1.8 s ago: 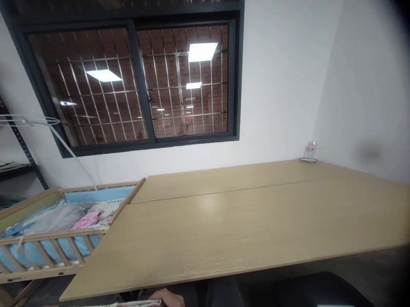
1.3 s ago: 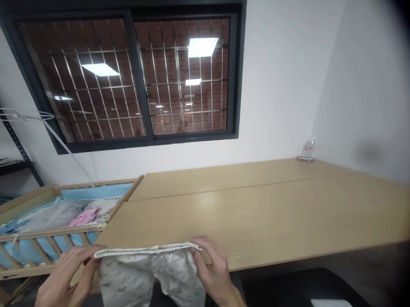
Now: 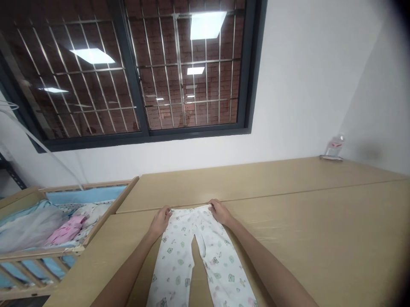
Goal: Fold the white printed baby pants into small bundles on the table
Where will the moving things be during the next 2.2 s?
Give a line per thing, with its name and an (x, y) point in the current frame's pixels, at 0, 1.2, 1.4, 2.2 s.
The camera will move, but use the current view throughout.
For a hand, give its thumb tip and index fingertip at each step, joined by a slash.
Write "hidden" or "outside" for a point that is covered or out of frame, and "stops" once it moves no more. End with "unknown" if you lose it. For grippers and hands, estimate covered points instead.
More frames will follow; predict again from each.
white printed baby pants: (194, 243) (192, 249) (192, 251) (189, 252)
left hand: (171, 212)/(171, 212) outside outside unknown
right hand: (212, 207)/(208, 206) (209, 201)/(210, 203) (208, 202)/(209, 204) (204, 199)/(205, 199)

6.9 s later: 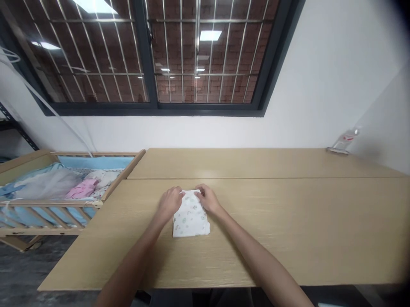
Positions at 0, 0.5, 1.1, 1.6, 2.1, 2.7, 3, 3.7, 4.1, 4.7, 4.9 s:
white printed baby pants: (191, 214) (189, 214) (190, 217) (191, 213) (193, 209) (191, 198) stops
left hand: (183, 191)/(182, 193) (196, 241)/(193, 227) (197, 252)/(195, 232) (198, 245)/(195, 228) (176, 227)/(181, 229) (183, 199)/(181, 201) (180, 196)/(178, 198) (197, 200)/(193, 185) (196, 201)/(191, 188) (187, 201)/(182, 189) (189, 201)/(186, 188)
right hand: (197, 192)/(195, 189) (183, 211)/(179, 197) (178, 210)/(172, 200) (182, 199)/(177, 189) (202, 218)/(196, 206) (201, 195)/(201, 188) (203, 192)/(205, 185) (189, 205)/(188, 187) (190, 205)/(188, 190) (195, 201)/(197, 188) (199, 205)/(196, 189)

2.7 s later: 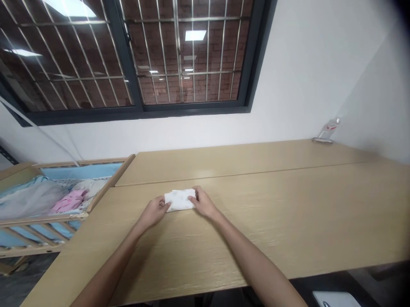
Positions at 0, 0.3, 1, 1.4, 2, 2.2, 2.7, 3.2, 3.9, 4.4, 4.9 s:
left hand: (171, 201)/(169, 204) (169, 199)/(167, 201) (186, 201)/(181, 187) (185, 202)/(180, 189) (177, 203)/(171, 191) (178, 203)/(175, 190) (179, 203)/(177, 194) (175, 196)/(177, 199) (180, 203)/(178, 201) (195, 219)/(189, 206) unknown
right hand: (190, 196)/(190, 189) (192, 193)/(194, 185) (178, 207)/(176, 189) (179, 207)/(177, 192) (183, 202)/(187, 189) (188, 206)/(185, 190) (190, 202)/(184, 194) (186, 194)/(189, 180) (192, 192)/(197, 186) (190, 192)/(187, 181) (176, 210)/(170, 202)

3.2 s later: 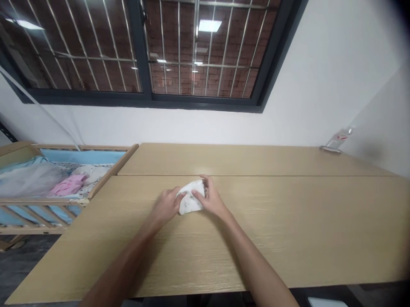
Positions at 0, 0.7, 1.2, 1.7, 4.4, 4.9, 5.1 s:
white printed baby pants: (191, 197) (193, 200) (192, 198) (190, 198) outside outside outside
left hand: (184, 192)/(184, 195) (187, 200)/(184, 197) (202, 217)/(196, 203) unknown
right hand: (195, 191)/(199, 177) (201, 189)/(205, 184) (200, 189)/(197, 178) (184, 206)/(177, 197) outside outside outside

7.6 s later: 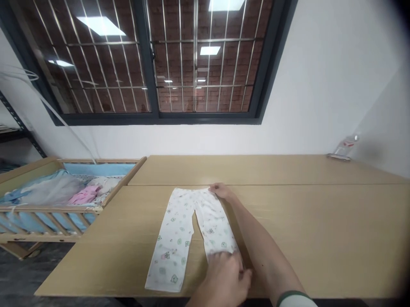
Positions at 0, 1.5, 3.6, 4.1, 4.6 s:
white printed baby pants: (191, 229) (182, 232) (174, 239) (181, 238) (188, 233)
left hand: (247, 271)/(241, 273) (213, 265)/(212, 289) unknown
right hand: (208, 189)/(211, 190) (199, 181)/(200, 180) (166, 215)/(163, 204) (175, 196)/(172, 188) (188, 201)/(183, 196)

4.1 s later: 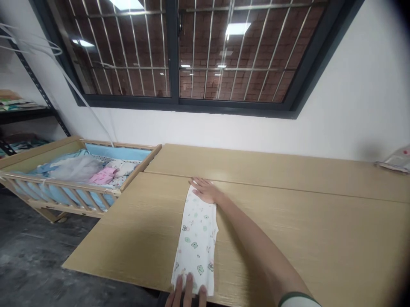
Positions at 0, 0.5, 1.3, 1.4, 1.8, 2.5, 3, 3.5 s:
white printed baby pants: (197, 235) (209, 233) (219, 255) (221, 254) (218, 224) (216, 217) stops
right hand: (193, 190)/(190, 181) (209, 198)/(202, 192) outside outside/(234, 306) (230, 205)/(226, 202) (211, 218)/(203, 202) (205, 225)/(196, 211) (213, 202)/(209, 189)

